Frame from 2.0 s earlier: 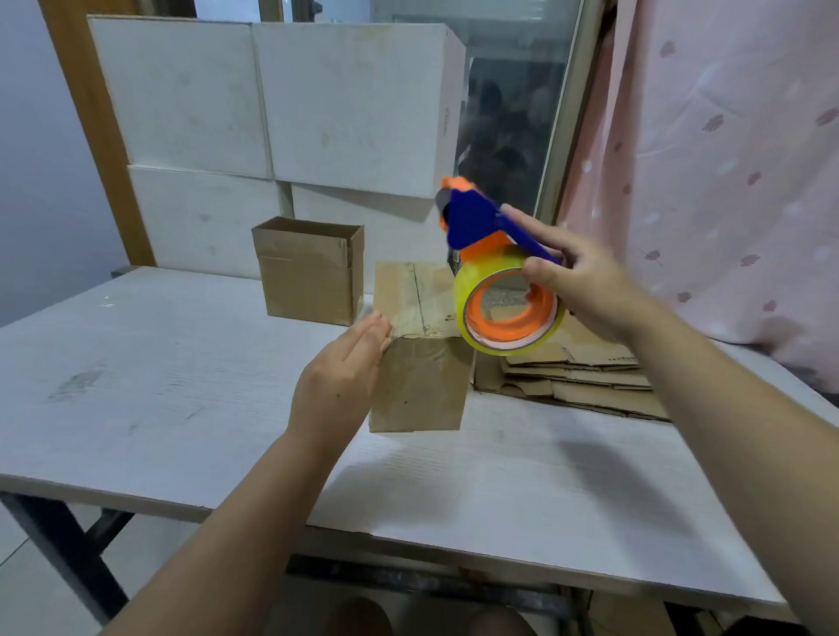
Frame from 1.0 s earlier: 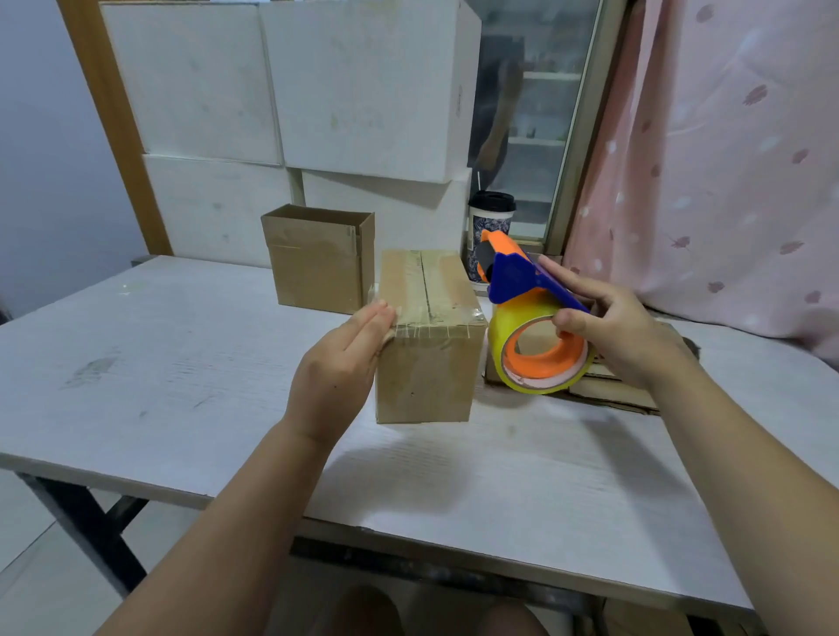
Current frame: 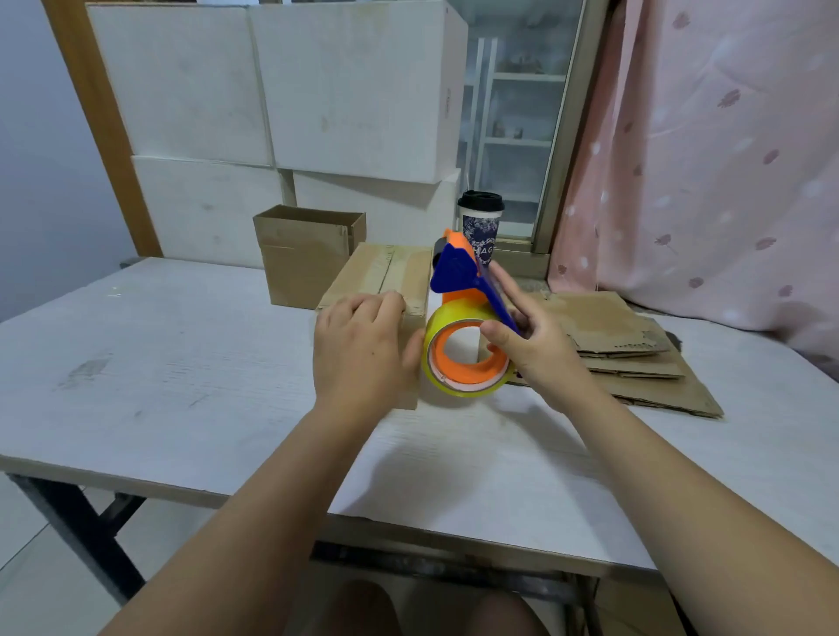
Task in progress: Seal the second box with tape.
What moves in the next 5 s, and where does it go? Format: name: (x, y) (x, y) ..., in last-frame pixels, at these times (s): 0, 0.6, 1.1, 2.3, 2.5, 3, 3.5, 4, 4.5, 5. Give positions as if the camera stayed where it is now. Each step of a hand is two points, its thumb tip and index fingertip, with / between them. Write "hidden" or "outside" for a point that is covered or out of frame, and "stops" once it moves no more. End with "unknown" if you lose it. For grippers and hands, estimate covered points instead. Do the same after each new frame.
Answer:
blue and orange tape dispenser with yellow tape: (465, 317) (513, 329) (519, 353) (531, 369) (533, 355) (510, 341) (506, 409) (512, 416) (533, 427) (526, 436)
larger brown cardboard box: (380, 321) (381, 319) (386, 322) (393, 323) (391, 324) (388, 317) (399, 315) (401, 315) (402, 322) (396, 319)
left hand: (416, 330)/(396, 315) (417, 332)/(395, 329) (416, 324)/(395, 325) (421, 330)/(397, 311) (436, 349)/(423, 274) (433, 375)/(424, 325) (442, 402)/(428, 370) (437, 390)/(437, 373) (430, 379)/(421, 388) (398, 385)/(382, 391)
right hand: (473, 318)/(489, 259) (512, 332)/(518, 269) (515, 363)/(494, 291) (523, 369)/(510, 312) (519, 345)/(499, 301) (465, 314)/(457, 298) (482, 372)/(505, 397) (496, 369)/(489, 414) (505, 381)/(518, 417) (450, 334)/(442, 294)

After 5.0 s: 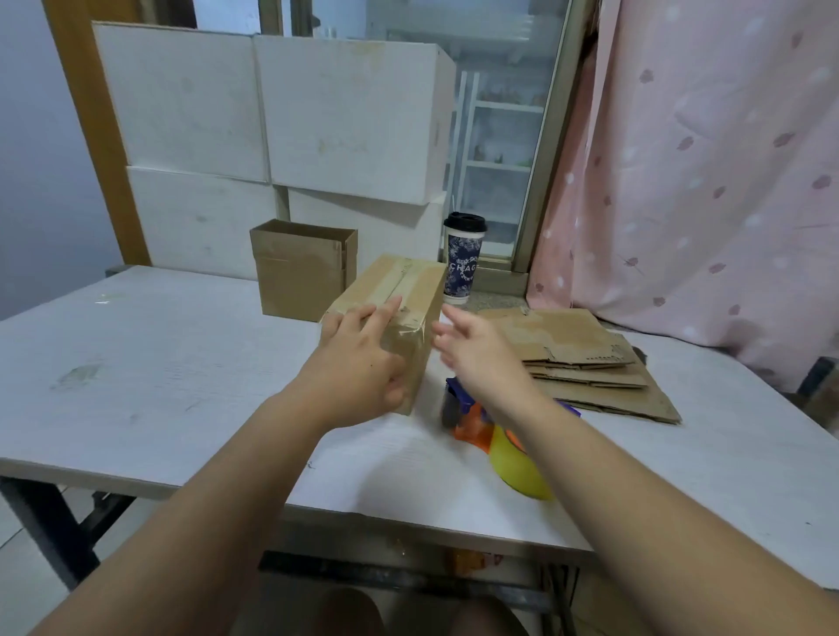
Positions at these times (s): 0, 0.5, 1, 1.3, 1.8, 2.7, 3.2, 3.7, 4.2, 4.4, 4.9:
left hand: (390, 389)/(375, 395) (360, 333)/(390, 282) (350, 334)/(368, 331) (345, 324)/(364, 331) (303, 324)/(319, 308) (347, 319)/(362, 303) (337, 294)/(361, 295) (351, 321)/(358, 297) (376, 331)/(358, 318) (371, 331)/(363, 317) (353, 327)/(361, 306)
right hand: (439, 342)/(431, 306) (455, 328)/(431, 263) (441, 321)/(397, 301) (431, 322)/(396, 305) (414, 338)/(396, 305) (415, 336)/(408, 306) (410, 306)/(397, 316) (406, 333)/(400, 308) (408, 331)/(401, 309) (410, 330)/(402, 309) (415, 328)/(408, 290)

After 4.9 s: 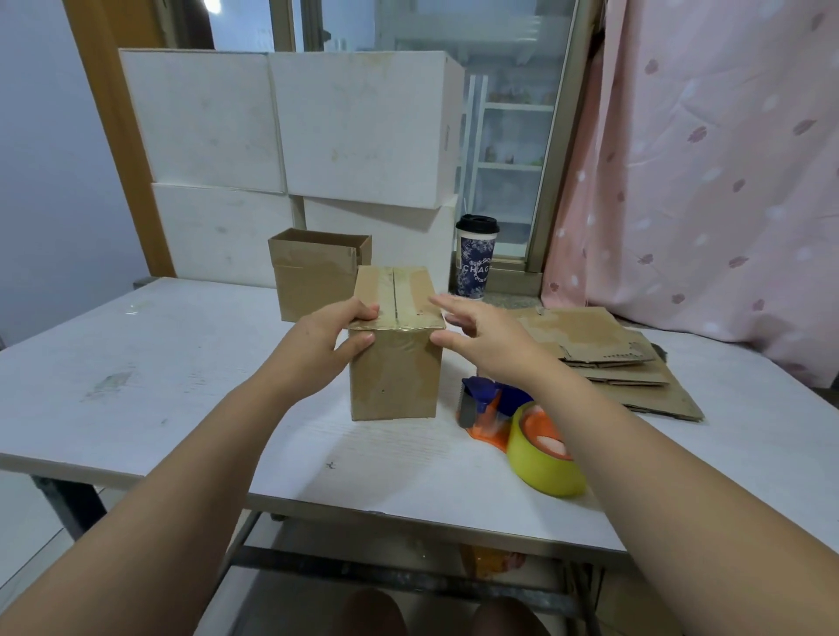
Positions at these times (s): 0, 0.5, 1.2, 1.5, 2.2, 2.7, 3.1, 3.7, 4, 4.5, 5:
blue and orange tape dispenser with yellow tape: (524, 434) (539, 435) (544, 395) (550, 361) (505, 275) (452, 271) (460, 266) (520, 277) (538, 330) (536, 423) (521, 440)
larger brown cardboard box: (395, 341) (366, 355) (367, 362) (382, 379) (405, 379) (413, 361) (413, 361) (415, 358) (412, 355) (418, 357) (383, 345)
left hand: (370, 331)/(378, 309) (426, 336)/(412, 328) (426, 332)/(402, 316) (408, 297)/(414, 322) (395, 300)/(397, 320) (346, 220)/(384, 250) (386, 267)/(383, 257) (375, 346)/(400, 323) (374, 349)/(378, 331) (358, 342)/(383, 342) (399, 333)/(345, 320)
right hand: (431, 330)/(423, 293) (522, 395)/(524, 403) (542, 399)/(538, 413) (558, 364)/(528, 368) (543, 253)/(506, 271) (473, 229)/(460, 214) (491, 231)/(476, 222) (569, 262)/(528, 275) (579, 303)/(539, 321) (537, 373)/(542, 413) (431, 380)/(414, 330)

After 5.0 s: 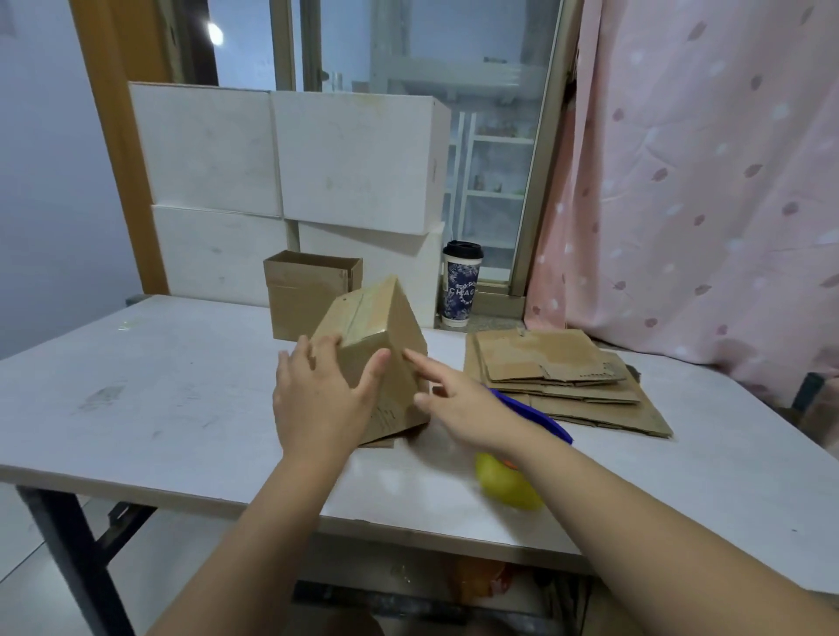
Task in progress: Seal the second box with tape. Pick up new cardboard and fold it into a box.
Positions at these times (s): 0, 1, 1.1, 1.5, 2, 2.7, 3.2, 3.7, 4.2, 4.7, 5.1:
larger brown cardboard box: (370, 361) (338, 308) (338, 276) (343, 347) (339, 356) (314, 312) (304, 299) stops
small brown cardboard box with printed flaps: (544, 357) (544, 357) (544, 357) (544, 357) (544, 357) (544, 357) (544, 357) (544, 357) (544, 357) (534, 332) (450, 260)
left hand: (385, 349)/(335, 337) (280, 374)/(293, 353) (289, 354)/(275, 323) (295, 279)/(301, 284) (304, 306)/(323, 319) (231, 247)/(244, 268) (320, 311)/(262, 298) (333, 328)/(325, 297) (471, 332)/(480, 339) (492, 333)/(482, 339) (436, 257)/(381, 254)
right hand: (414, 394)/(399, 348) (353, 329)/(375, 290) (355, 323)/(379, 257) (368, 365)/(362, 307) (386, 300)/(367, 302) (349, 292)/(360, 279) (326, 282)/(347, 266) (426, 286)/(450, 271) (572, 346)/(564, 335) (583, 349)/(593, 324) (503, 274)/(504, 276)

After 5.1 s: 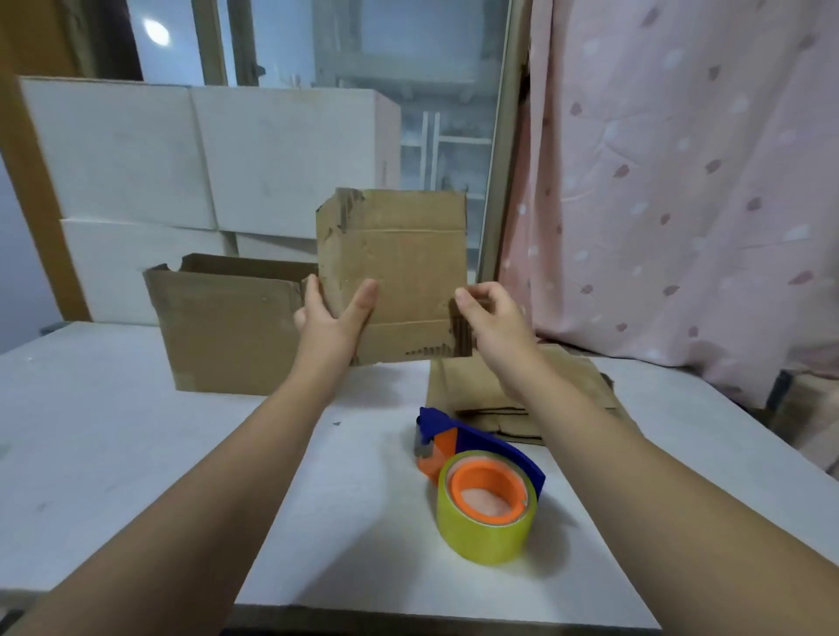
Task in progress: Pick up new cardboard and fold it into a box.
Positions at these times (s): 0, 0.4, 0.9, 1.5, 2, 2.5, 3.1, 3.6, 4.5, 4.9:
small brown cardboard box with printed flaps: (393, 275) (274, 392) (253, 458) (257, 477) (269, 380) (262, 428) (284, 467) (286, 466) (290, 473) (290, 480)
left hand: (374, 274)/(317, 271) (235, 427)/(229, 343) (177, 381)/(238, 383) (198, 406)/(218, 383) (138, 364)/(214, 375) (217, 447)/(209, 437) (220, 393)/(244, 385) (266, 419)/(247, 438) (258, 423)/(235, 375) (337, 456)/(329, 437)
right hand: (457, 289)/(459, 290) (333, 338)/(362, 274) (302, 404)/(296, 391) (318, 378)/(310, 385) (220, 430)/(229, 436) (253, 410)/(356, 318) (327, 474)/(348, 391) (337, 371)/(333, 385) (372, 389)/(343, 391) (365, 398)/(353, 396)

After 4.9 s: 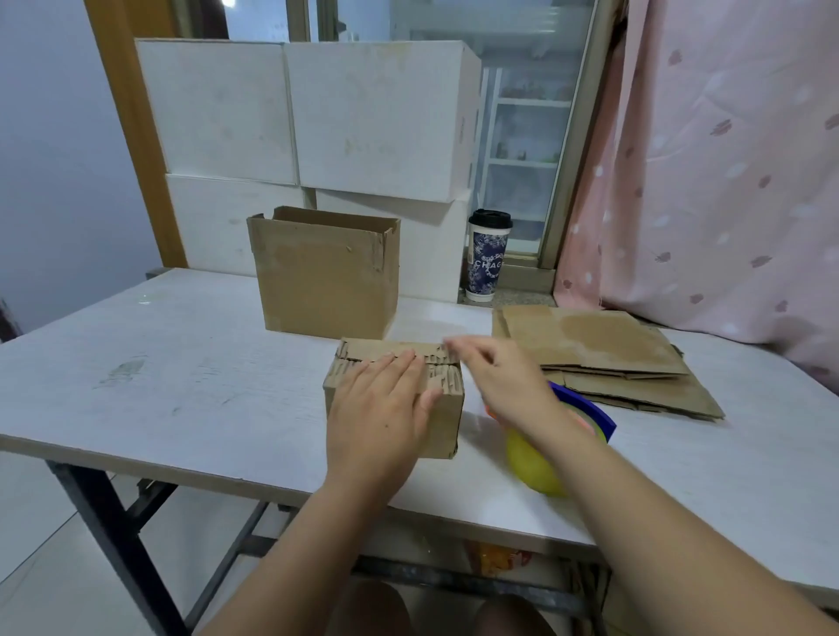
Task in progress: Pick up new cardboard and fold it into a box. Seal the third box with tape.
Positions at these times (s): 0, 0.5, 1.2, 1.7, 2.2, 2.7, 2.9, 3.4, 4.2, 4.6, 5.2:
blue and orange tape dispenser with yellow tape: (553, 435) (541, 435) (542, 334) (414, 295) (352, 309) (346, 306) (358, 309) (302, 298) (301, 285) (271, 280) (301, 299)
left hand: (429, 386)/(416, 373) (435, 382)/(419, 368) (435, 385)/(420, 377) (415, 301)/(403, 303) (363, 298)/(365, 294) (337, 314)/(348, 307) (331, 312)/(334, 311) (322, 355)/(329, 353) (333, 341)/(336, 352) (339, 347)/(343, 360) (326, 376)/(322, 355)
right hand: (453, 340)/(439, 339) (532, 422)/(531, 417) (545, 312)/(512, 339) (454, 254)/(443, 241) (406, 289)/(413, 248) (414, 286)/(425, 248) (426, 289)/(431, 252) (399, 284)/(404, 245) (418, 297)/(439, 257) (414, 298)/(435, 253) (409, 296)/(434, 254)

